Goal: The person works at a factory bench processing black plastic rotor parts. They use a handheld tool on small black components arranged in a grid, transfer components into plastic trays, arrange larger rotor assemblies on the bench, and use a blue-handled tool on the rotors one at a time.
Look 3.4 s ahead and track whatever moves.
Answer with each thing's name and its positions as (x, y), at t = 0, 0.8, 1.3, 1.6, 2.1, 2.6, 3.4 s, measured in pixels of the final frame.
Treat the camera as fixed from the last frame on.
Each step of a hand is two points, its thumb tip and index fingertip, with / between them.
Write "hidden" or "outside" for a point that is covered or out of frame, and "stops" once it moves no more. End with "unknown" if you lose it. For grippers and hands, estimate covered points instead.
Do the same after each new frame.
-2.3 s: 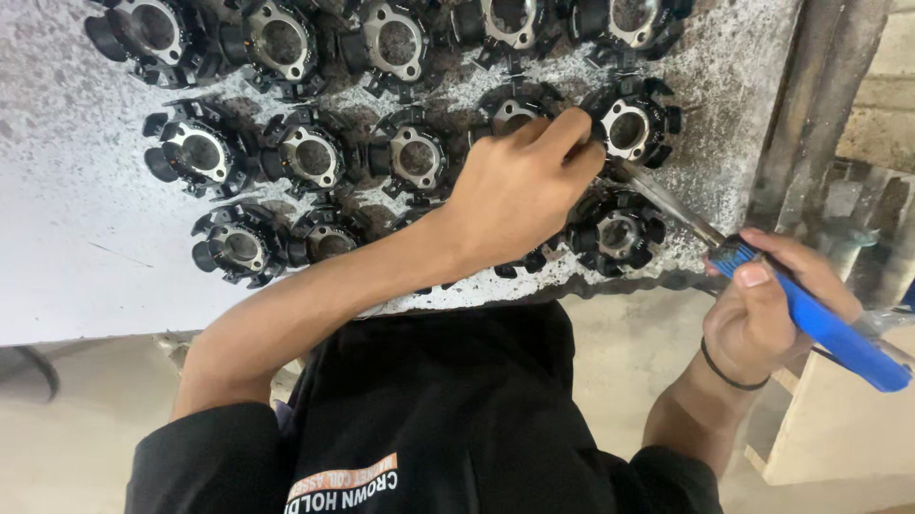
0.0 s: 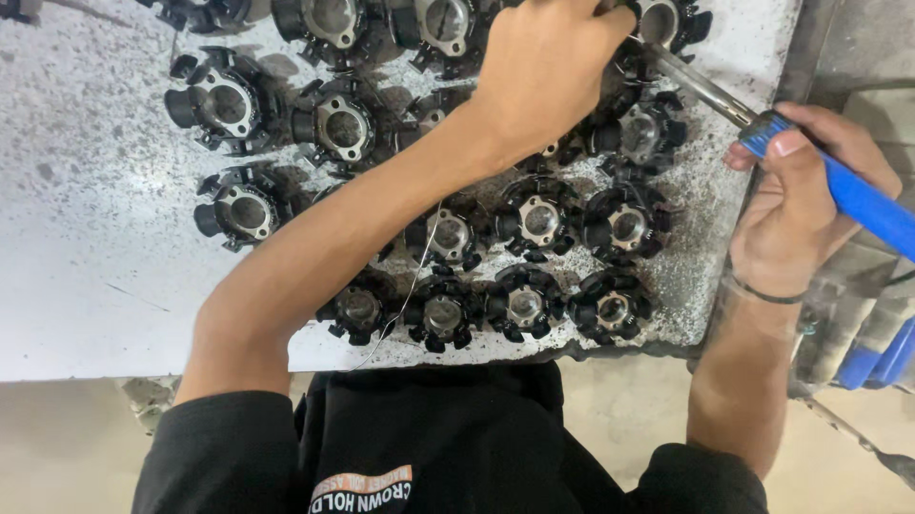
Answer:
blue-handled soldering iron: (803, 160) (876, 69) outside outside outside outside outside
thin silver solder wire: (427, 246) (428, 208) (429, 188) (432, 191) (366, 183) (383, 182) (393, 183)
right hand: (792, 142)/(832, 122) (863, 51)/(854, 30) outside outside outside outside outside

